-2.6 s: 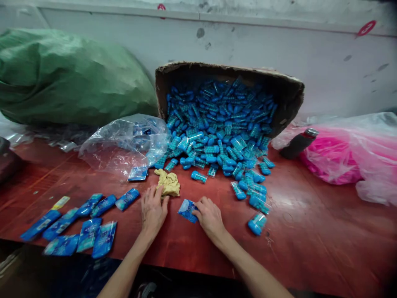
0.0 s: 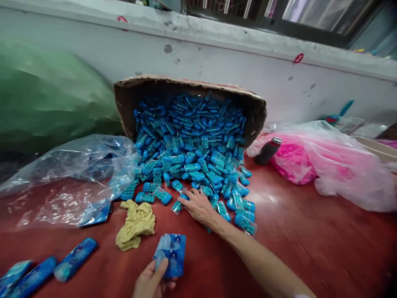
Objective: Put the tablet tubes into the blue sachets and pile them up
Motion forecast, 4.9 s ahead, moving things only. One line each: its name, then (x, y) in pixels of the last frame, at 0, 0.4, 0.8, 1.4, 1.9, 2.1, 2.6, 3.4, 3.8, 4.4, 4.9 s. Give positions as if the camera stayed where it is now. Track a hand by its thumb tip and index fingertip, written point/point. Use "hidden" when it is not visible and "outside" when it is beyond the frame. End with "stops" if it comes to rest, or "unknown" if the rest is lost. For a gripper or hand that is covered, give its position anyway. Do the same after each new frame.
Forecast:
blue sachet: hidden (171, 267) (169, 275) (167, 287) (162, 285) (160, 286) (164, 281) (164, 288) (161, 282) (170, 292) outside
blue-capped tablet tube: (179, 205) (192, 219) (192, 220) (192, 220) (187, 223) (186, 227) (187, 286) (184, 287) (185, 290) outside outside
right hand: (186, 204)/(178, 201) (199, 230)/(192, 215) (196, 253)/(189, 238) (172, 287)/(173, 265) (192, 221)/(185, 219) (191, 224)/(187, 228) outside/(176, 273) outside/(178, 273) outside/(188, 276) outside/(180, 291) outside/(180, 276)

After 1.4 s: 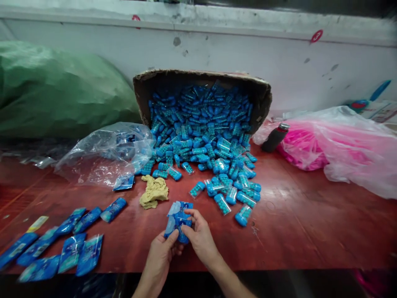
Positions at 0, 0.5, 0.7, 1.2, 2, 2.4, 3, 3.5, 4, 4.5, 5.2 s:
blue sachet: (177, 229) (174, 230) (173, 231) (175, 228) (175, 231) (173, 227) (180, 231) (186, 236) (182, 232) (112, 223) (112, 223)
blue-capped tablet tube: (197, 190) (194, 191) (193, 194) (192, 228) (190, 232) (190, 232) (187, 241) (188, 245) (187, 239) (118, 218) (118, 218)
left hand: (180, 228)/(181, 231) (176, 232)/(172, 239) (171, 230)/(170, 237) (173, 226)/(175, 234) (181, 224)/(183, 224) (179, 221)/(180, 223) (181, 226)/(185, 225) (188, 235)/(194, 234) (180, 231)/(187, 229) (126, 233)/(139, 224) (181, 216)/(179, 217)
right hand: (181, 227)/(182, 215) (198, 190)/(192, 189) (197, 192)/(194, 196) (190, 239)/(184, 219) (187, 241)/(186, 222) (196, 236)/(194, 224) (190, 254)/(186, 226) (188, 271)/(186, 217) (192, 245)/(189, 216) (189, 212)/(189, 211) (187, 215)/(188, 220)

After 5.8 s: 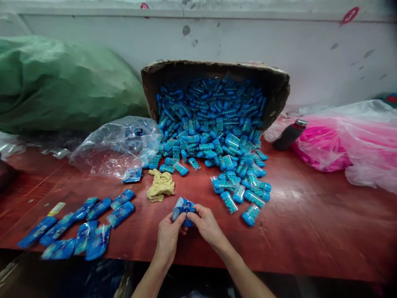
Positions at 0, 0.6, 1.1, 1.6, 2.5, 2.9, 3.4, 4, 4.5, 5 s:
blue sachet: (184, 216) (187, 216) (187, 222) (190, 227) (187, 225) (187, 223) (186, 222) (181, 222) stops
blue-capped tablet tube: (228, 202) (228, 202) (225, 198) (213, 202) (208, 199) (206, 217) (205, 219) (203, 225) stops
left hand: (186, 213)/(185, 217) (192, 213)/(190, 218) (187, 218)/(185, 226) (193, 222)/(193, 226) (182, 219)/(183, 227) (184, 219)/(186, 225) (182, 218)/(184, 228) (180, 217)/(181, 224) stops
right hand: (188, 213)/(187, 217) (195, 211)/(194, 222) (221, 203)/(223, 194) (195, 217)/(193, 205) (207, 203)/(206, 189) (210, 219)/(208, 205) (209, 227)/(207, 211) (206, 235)/(207, 218) (206, 236)/(206, 221) (205, 240)/(205, 225)

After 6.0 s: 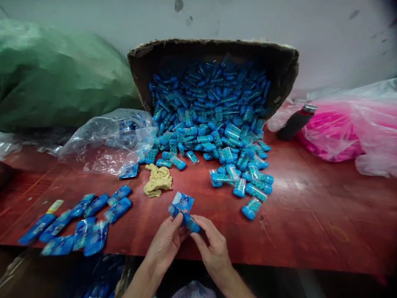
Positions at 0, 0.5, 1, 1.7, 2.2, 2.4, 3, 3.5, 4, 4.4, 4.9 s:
blue sachet: (180, 216) (183, 226) (186, 227) (183, 221) (183, 224) (185, 225) (184, 223) (185, 223) (186, 222) (186, 226) (189, 226)
blue-capped tablet tube: (192, 223) (187, 237) (189, 234) (190, 225) (190, 229) (192, 231) (192, 226) (193, 225) (193, 225) (191, 233) (194, 234)
left hand: (184, 213)/(185, 214) (183, 224)/(186, 219) (187, 228)/(192, 226) (187, 220)/(193, 223) (187, 221)/(189, 223) (189, 222)/(192, 226) (188, 220)/(191, 219) (182, 215)/(183, 211) (179, 213)/(182, 212) (185, 221)/(190, 221) (191, 224)/(195, 224)
right hand: (194, 236)/(191, 219) (181, 261)/(191, 213) (187, 257)/(191, 207) (192, 237)/(196, 215) (188, 243)/(193, 211) (189, 246)/(194, 212) (193, 237)/(194, 212) (193, 235)/(197, 208) (192, 237)/(197, 211) (189, 251)/(194, 210) (189, 255)/(187, 216)

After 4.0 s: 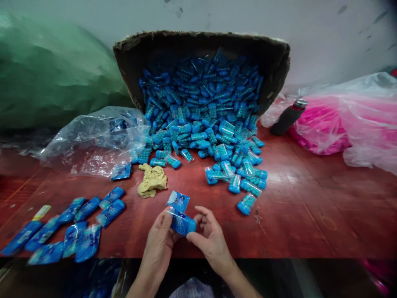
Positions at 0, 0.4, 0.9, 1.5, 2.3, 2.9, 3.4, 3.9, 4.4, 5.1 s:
blue sachet: (180, 222) (179, 226) (183, 227) (178, 225) (178, 219) (171, 214) (166, 213) (108, 225) stops
blue-capped tablet tube: (187, 225) (184, 233) (188, 235) (184, 231) (184, 225) (176, 218) (173, 216) (115, 219) stops
left hand: (173, 213)/(177, 212) (180, 220)/(184, 221) (185, 223)/(190, 223) (182, 220)/(187, 219) (185, 219)/(191, 216) (173, 211)/(179, 210) (176, 214)/(180, 210) (117, 226)/(96, 213) (157, 209)/(157, 204) (177, 209)/(175, 208)
right hand: (187, 237)/(192, 209) (184, 251)/(189, 209) (184, 255)/(182, 216) (185, 245)/(179, 216) (183, 243)/(182, 211) (220, 185)/(219, 172) (181, 226)/(179, 207) (159, 192)/(158, 182) (181, 204)/(182, 202) (180, 210)/(180, 207)

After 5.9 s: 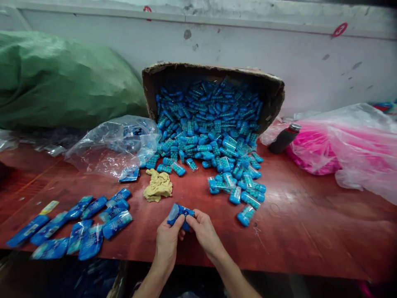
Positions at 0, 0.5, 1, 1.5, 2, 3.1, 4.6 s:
blue sachet: (181, 217) (181, 217) (186, 212) (183, 220) (183, 217) (178, 219) (189, 224)
blue-capped tablet tube: (221, 185) (221, 185) (221, 185) (219, 184) (204, 210) (200, 219) (192, 234)
left hand: (185, 216)/(182, 220) (184, 215)/(184, 217) (190, 211)/(191, 214) (181, 216)/(181, 224) (180, 215)/(181, 221) (178, 217)/(180, 222) (190, 224)/(197, 222)
right hand: (184, 215)/(188, 222) (188, 215)/(188, 220) (192, 208)/(193, 217) (213, 190)/(209, 181) (208, 205)/(207, 192) (199, 225)/(206, 208) (191, 253)/(192, 210)

